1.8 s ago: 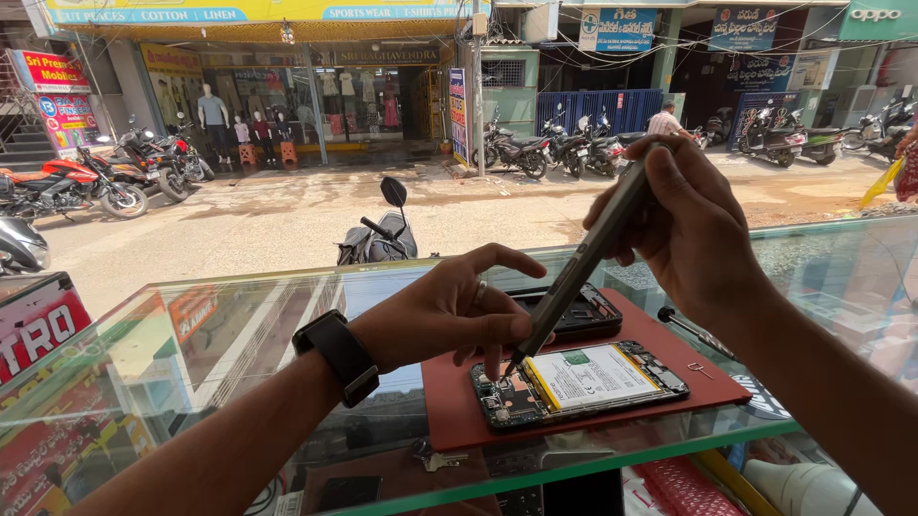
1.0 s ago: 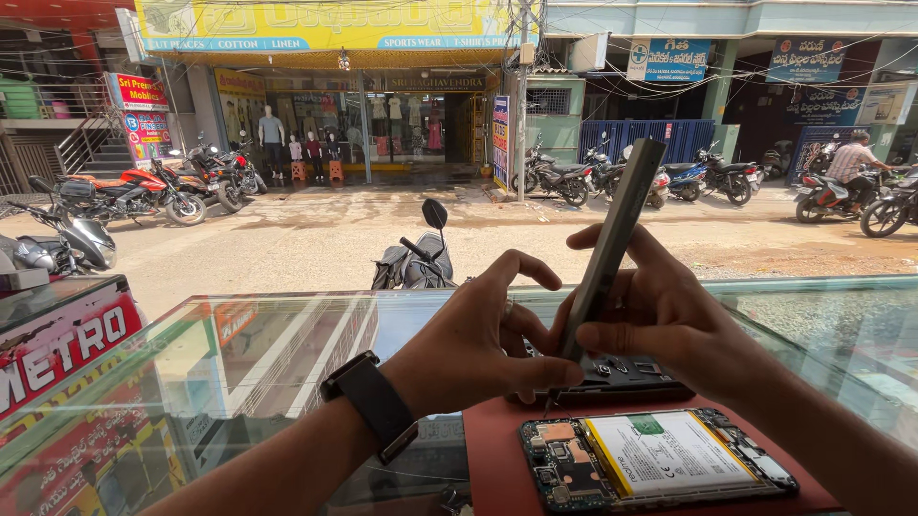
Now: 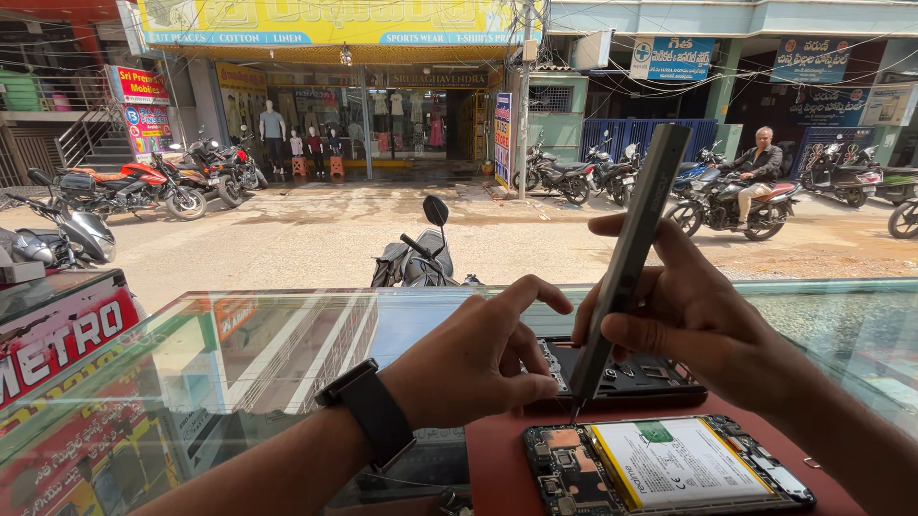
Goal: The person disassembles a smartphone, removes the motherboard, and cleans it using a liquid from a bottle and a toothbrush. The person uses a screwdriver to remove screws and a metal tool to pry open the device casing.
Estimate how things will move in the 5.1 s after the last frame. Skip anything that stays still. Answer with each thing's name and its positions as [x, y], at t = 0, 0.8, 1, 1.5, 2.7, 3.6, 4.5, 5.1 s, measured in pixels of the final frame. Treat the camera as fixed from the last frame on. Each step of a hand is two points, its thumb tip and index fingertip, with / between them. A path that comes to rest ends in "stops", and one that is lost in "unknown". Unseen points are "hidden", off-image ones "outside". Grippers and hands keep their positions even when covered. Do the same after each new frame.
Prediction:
dark grey electric screwdriver: [628, 267] [606, 278] [610, 274] [608, 277] [598, 276] [586, 274] stops
right hand: [613, 323]/[596, 230] [595, 334]/[580, 255] [595, 331]/[583, 253] [591, 332]/[578, 252] [585, 329]/[581, 260] [583, 330]/[556, 287] [583, 321]/[560, 302] [581, 323]/[559, 300]

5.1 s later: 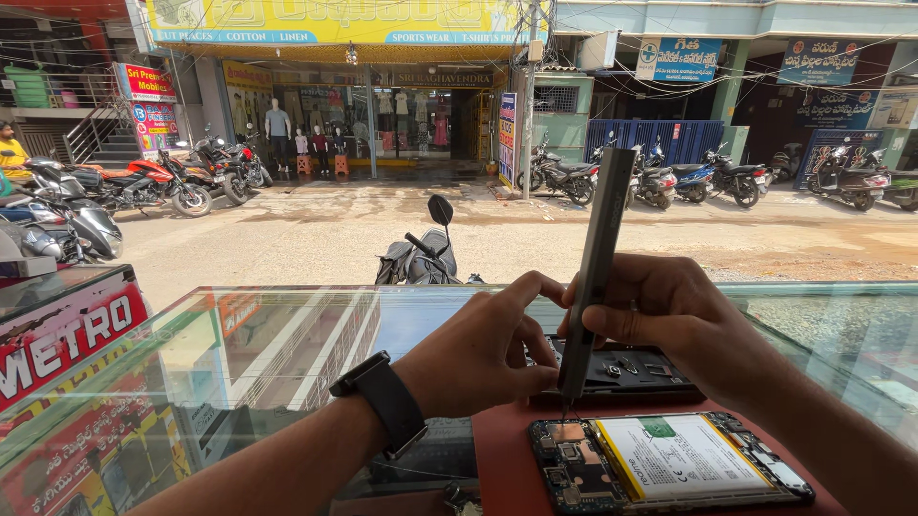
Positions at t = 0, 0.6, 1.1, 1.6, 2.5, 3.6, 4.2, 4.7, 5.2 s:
dark grey electric screwdriver: [595, 275] [597, 276] [599, 273] [603, 270] [613, 251] [706, 184] [801, 156] [788, 149] [790, 144]
left hand: [559, 379]/[564, 303] [557, 377]/[563, 304] [547, 385]/[561, 299] [549, 396]/[564, 298] [554, 410]/[581, 308] [554, 381]/[588, 264] [586, 336]/[598, 256] [561, 335]/[578, 256] [566, 325]/[593, 248]
right hand: [588, 318]/[567, 296] [591, 318]/[569, 299] [593, 315]/[568, 295] [595, 313]/[574, 296] [606, 296]/[587, 268] [690, 223]/[674, 195] [727, 192]/[749, 173] [713, 190]/[734, 167] [713, 187]/[734, 171]

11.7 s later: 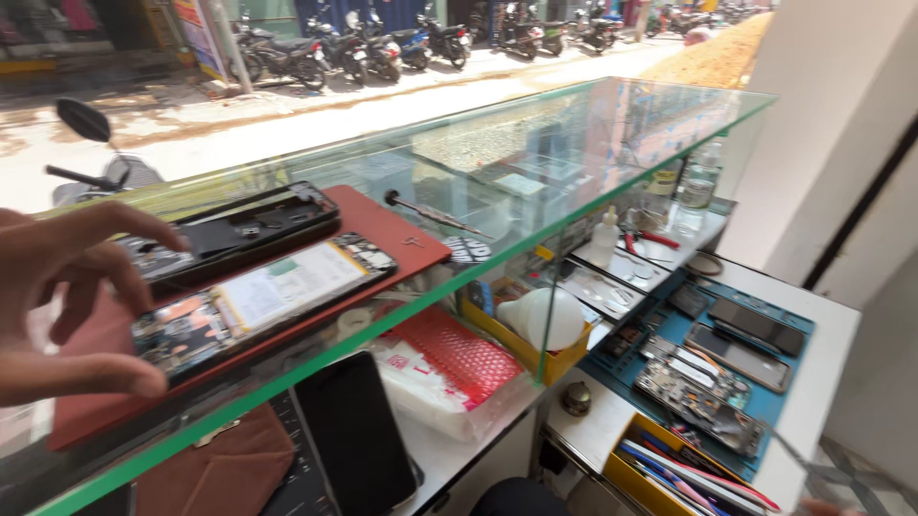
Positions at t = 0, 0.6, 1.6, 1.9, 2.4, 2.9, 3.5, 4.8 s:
opened smartphone with white battery: [265, 300] [265, 300] [305, 240] [302, 221] [196, 205] [159, 195] [162, 198] [147, 190]
phone motherboard with copper shielding: [184, 333] [184, 333] [203, 250] [199, 212] [153, 103] [112, 84] [115, 87] [98, 75]
metal tweezers: hidden hidden [413, 151] [332, 126] [351, 160] [470, 51] [437, 17] [411, 24]
left hand: [178, 382]/[183, 247] [173, 380]/[206, 211] [195, 324]/[123, 185] [175, 275]/[80, 128] [128, 169]/[65, 20] [133, 172]/[90, 41] [137, 174]/[95, 45] [122, 176]/[84, 39]
right hand: [800, 483]/[791, 480] [580, 291]/[566, 291] [359, 181]/[357, 157] [305, 188]/[305, 181] [302, 187]/[315, 172] [462, 34]/[458, 35] [343, 30]/outside [275, 30]/outside

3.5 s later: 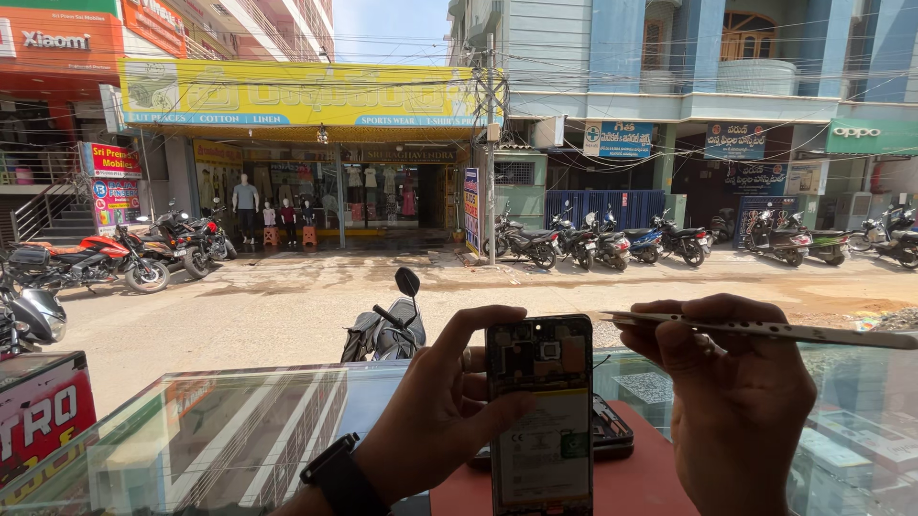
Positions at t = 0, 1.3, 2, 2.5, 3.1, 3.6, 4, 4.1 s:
metal tweezers: [760, 330] [743, 340] [694, 279] [664, 288] [638, 291] [623, 298] stops
left hand: [525, 399]/[517, 315] [523, 402]/[516, 315] [526, 402]/[517, 316] [529, 405]/[525, 326] [520, 388]/[515, 312] [524, 385]/[533, 314] [526, 384]/[539, 322] [526, 384]/[539, 322]
right hand: [675, 325]/[690, 304] [632, 326]/[668, 308] [650, 297]/[654, 280] [646, 293]/[637, 294] [624, 288]/[610, 305] [614, 292]/[609, 301] stops

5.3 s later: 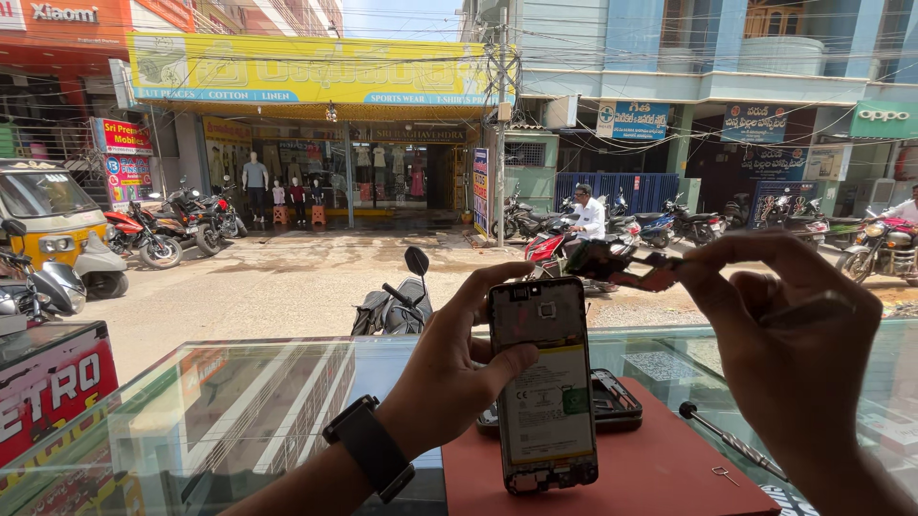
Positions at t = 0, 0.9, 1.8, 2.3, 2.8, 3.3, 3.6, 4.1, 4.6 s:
opened smartphone with white battery: [544, 386] [501, 355] [520, 430] [593, 481] stops
phone motherboard with copper shielding: [622, 267] [650, 470] [655, 464] outside outside outside outside outside outside
metal tweezers: [789, 315] outside outside outside hidden hidden hidden hidden outside
left hand: [534, 353]/[531, 264] [484, 322]/[460, 267] [513, 406]/[431, 388] outside outside unknown
right hand: [689, 290]/[694, 279] outside outside outside outside unknown

